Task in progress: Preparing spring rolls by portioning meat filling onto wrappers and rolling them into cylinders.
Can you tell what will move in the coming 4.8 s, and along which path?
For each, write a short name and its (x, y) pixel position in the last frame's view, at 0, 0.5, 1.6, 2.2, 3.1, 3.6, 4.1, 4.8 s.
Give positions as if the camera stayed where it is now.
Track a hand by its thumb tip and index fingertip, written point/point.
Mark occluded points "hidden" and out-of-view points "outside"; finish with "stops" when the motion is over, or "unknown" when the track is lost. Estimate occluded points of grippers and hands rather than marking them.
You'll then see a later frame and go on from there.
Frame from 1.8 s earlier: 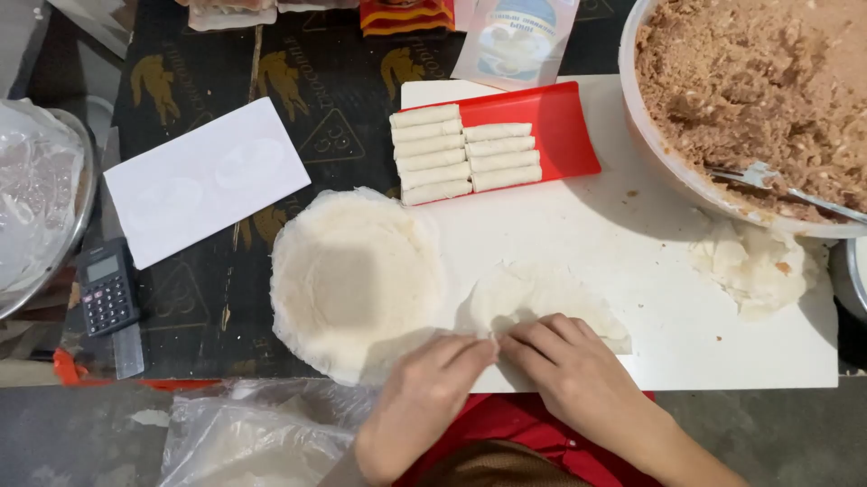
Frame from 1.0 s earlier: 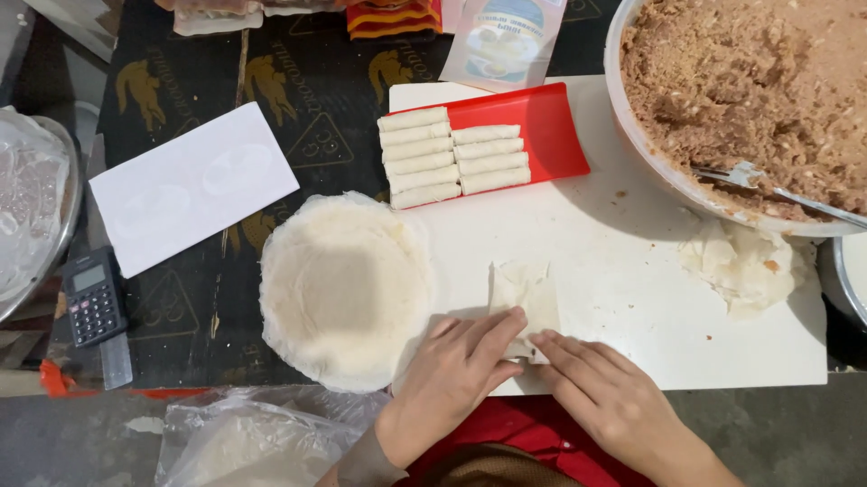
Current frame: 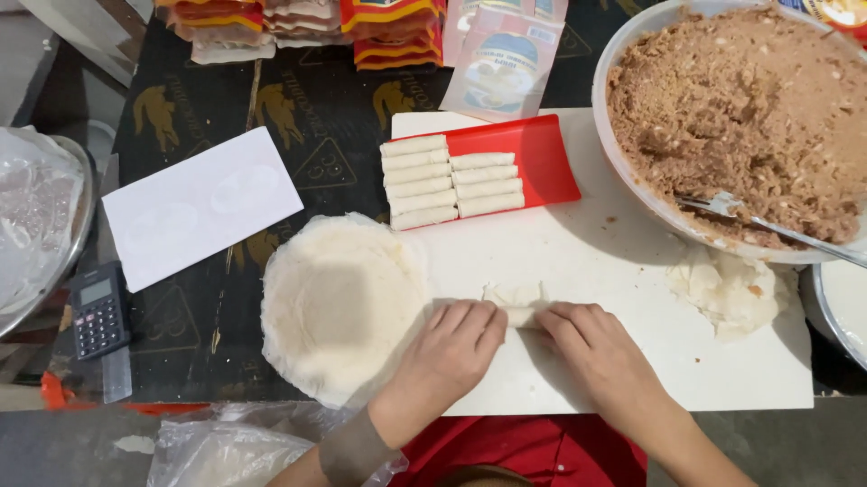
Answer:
red plastic tray: (504, 165) (504, 165) (484, 166) (496, 166) stops
spring roll: (519, 308) (519, 287) (480, 146) (472, 146) stops
stack of round wrappers: (347, 308) (347, 308) (347, 308) (334, 313) (306, 290) stops
spring roll wrapper: hidden hidden hidden (333, 313) (517, 316) (499, 331) (499, 357) (516, 367)
left hand: (497, 321)/(500, 314) (483, 293)/(499, 281) (426, 223)/(410, 190) outside/(519, 422) (438, 429)/(450, 410) (473, 386)/(464, 375) (455, 394)/(461, 370) (456, 390)/(454, 398)
right hand: (549, 348)/(540, 317) (546, 309)/(535, 276) (529, 150)/(498, 147) (389, 334)/(391, 339) (518, 377)/(497, 369) (479, 410)/(477, 392) (514, 372)/(514, 378) (551, 330)/(558, 334)

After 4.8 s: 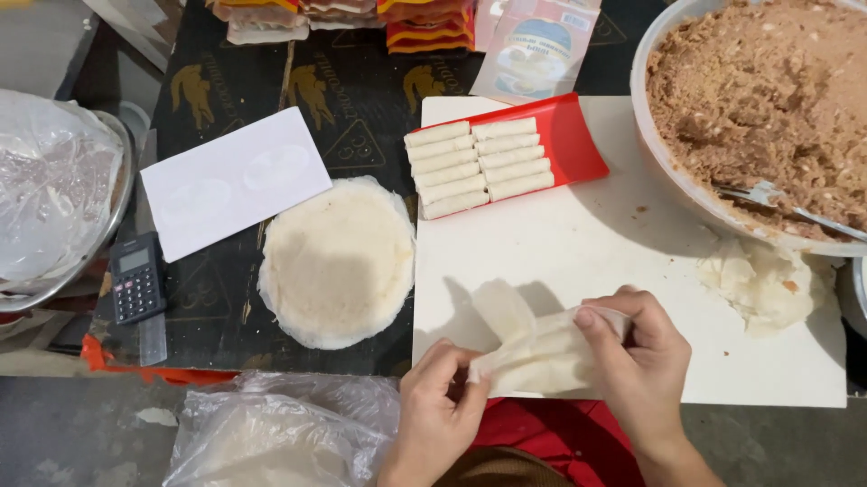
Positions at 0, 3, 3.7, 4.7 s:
left hand: (483, 367)/(481, 374) (545, 385)/(553, 399) (547, 387)/(548, 405) (555, 381)/(558, 395)
right hand: (582, 312)/(588, 316) (762, 355)/(822, 304) (523, 363)/(502, 296) outside/(866, 395)

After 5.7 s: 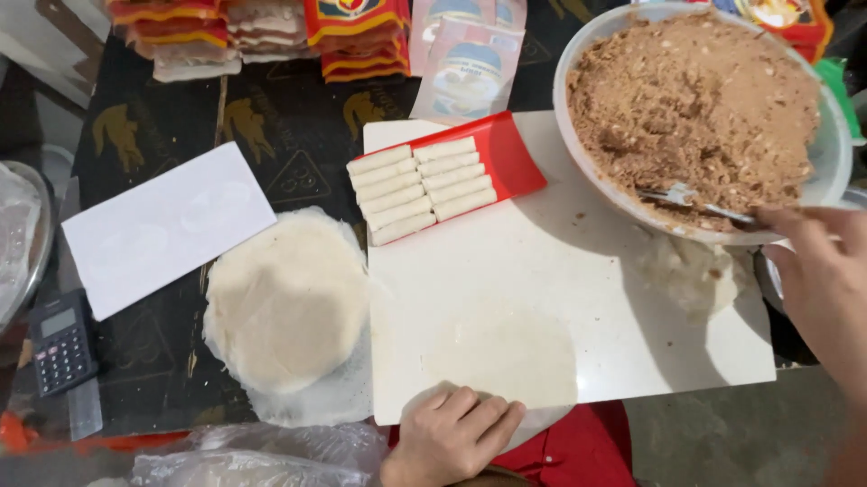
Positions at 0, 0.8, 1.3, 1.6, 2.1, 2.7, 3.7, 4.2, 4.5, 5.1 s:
metal fork: (732, 214) (637, 309) (579, 366) (597, 374) (553, 383) (555, 377) (720, 215) stops
spring roll wrapper: (501, 376) (504, 372) (500, 366) (508, 366) (502, 367) (502, 376) (501, 352) (503, 352) (510, 348) (519, 342)
left hand: (515, 397)/(512, 412) (508, 393)/(509, 404) (511, 389)/(526, 389) (489, 385)/(491, 375) (474, 382)/(475, 376) (499, 416)/(501, 423) (491, 390)/(500, 365) (450, 390)/(437, 386) (485, 381)/(485, 385) (538, 400)/(523, 361)

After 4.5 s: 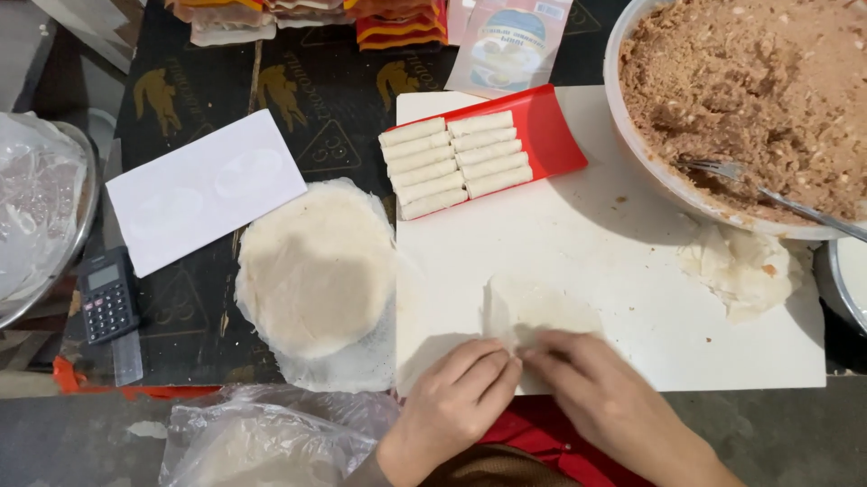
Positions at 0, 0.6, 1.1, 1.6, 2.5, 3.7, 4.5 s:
red plastic tray: (505, 143) (505, 143) (505, 143) (505, 143) (505, 143) (556, 302) (543, 294)
spring roll: (480, 123) (480, 123) (480, 123) (480, 123) (480, 123) (560, 277) (538, 270)
batch of spring rolls: (454, 161) (454, 161) (454, 161) (454, 161) (454, 161) (504, 299) (505, 296)
spring roll wrapper: (539, 329) (549, 323) (528, 317) (527, 303) (529, 274) (598, 262) (538, 252)
left hand: (511, 359)/(512, 364) (564, 383)/(552, 343) (521, 357)/(534, 325) (531, 341)/(501, 330) (493, 280)/(507, 265) (589, 380)/(548, 276) (501, 270)/(459, 206)
right hand: (545, 375)/(532, 347) (602, 373)/(579, 344) (562, 372)/(538, 362) (553, 350)/(551, 307) (565, 304)/(548, 265) (624, 277)/(623, 256) (503, 360)/(531, 257)

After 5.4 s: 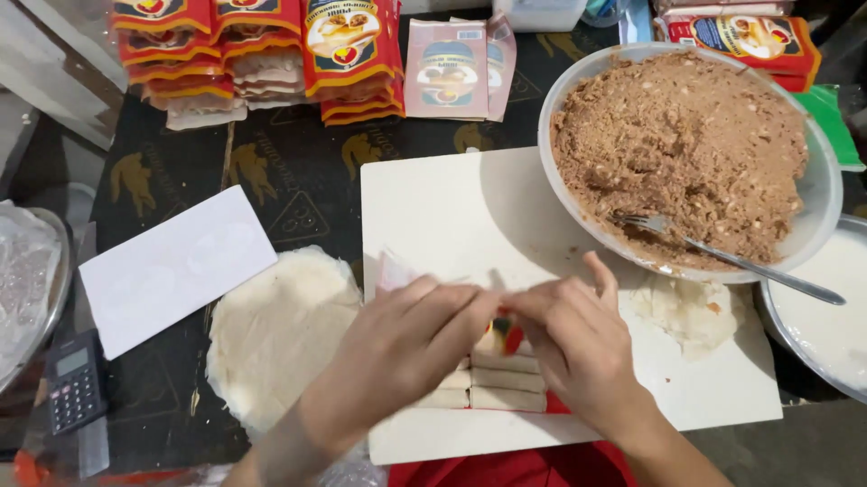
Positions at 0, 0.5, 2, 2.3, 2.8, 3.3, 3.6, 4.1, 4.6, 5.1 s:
red plastic tray: (508, 358) (508, 358) (615, 374) (589, 358) (560, 371) (542, 373) (515, 348) (446, 407) (432, 392) (442, 359)
batch of spring rolls: (473, 371) (473, 371) (570, 373) (537, 352) (506, 368) (488, 374) (471, 340) (398, 414) (391, 385) (400, 339)
printed plastic pouch: (454, 308) outside (366, 322) (367, 319) (361, 329) (375, 323) (396, 309) (288, 367) (321, 351) (386, 316)
left hand: (468, 312)/(497, 289) (436, 480)/outside (442, 377)/(426, 363) (422, 348)/(421, 355) (424, 341)/(419, 323) (429, 335)/(427, 318) (467, 364)/(468, 350) (337, 451)/(397, 323) (341, 444)/(384, 322) (366, 403)/(445, 334)
right hand: (521, 309)/(508, 305) outside/(464, 482) (586, 444)/(575, 327) (550, 424)/(548, 322) (512, 425)/(526, 338) (488, 416)/(500, 340) (483, 405)/(500, 308) (425, 485)/(419, 346) (511, 399)/(494, 375) (505, 389)/(501, 357)

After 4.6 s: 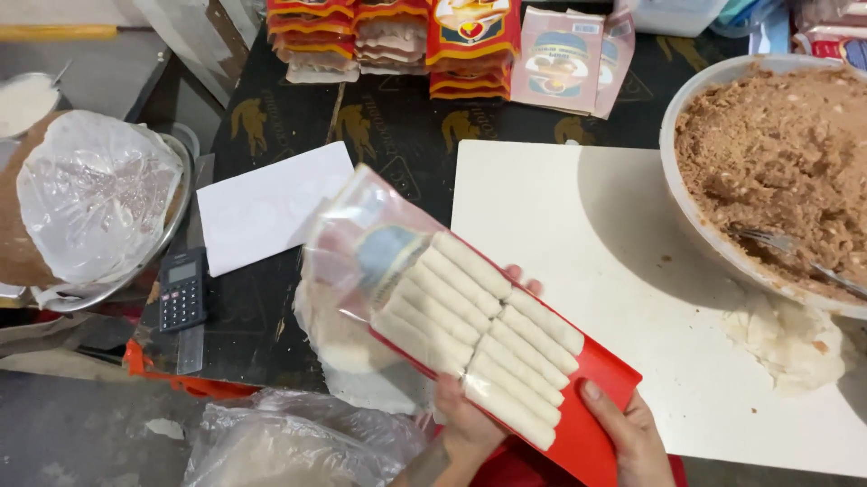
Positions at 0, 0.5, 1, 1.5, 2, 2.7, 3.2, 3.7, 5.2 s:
red plastic tray: (508, 358) (520, 330) (549, 320) (647, 349) (612, 269) (642, 283) (768, 177) (580, 310) (551, 160)
batch of spring rolls: (482, 338) (493, 299) (526, 286) (604, 366) (605, 296) (607, 325) (520, 238) hidden hidden
thin round wrapper: (360, 311) (360, 311) (360, 311) (360, 311) (360, 311) (360, 311) (360, 311) (360, 311) (612, 360)
printed plastic pouch: (427, 291) (480, 276) (526, 292) (615, 371) (574, 302) (611, 324) (521, 228) (476, 4) (494, 28)
left hand: (446, 374)/(486, 278) (454, 350)/(533, 305) (487, 348)/(534, 307) (596, 393)/(574, 272) (545, 305)/(535, 290) (609, 338)/(619, 296) (539, 186)/(565, 169) (469, 32)/(464, 25) (595, 461)/(583, 393)
right hand: (585, 382)/(566, 358) (586, 369)/(582, 340) (613, 362)/(611, 337) (749, 372)/(689, 334) (548, 330)/(529, 298) (630, 322)/(678, 222) (755, 402)/(788, 353) (580, 384)/(584, 355) unknown

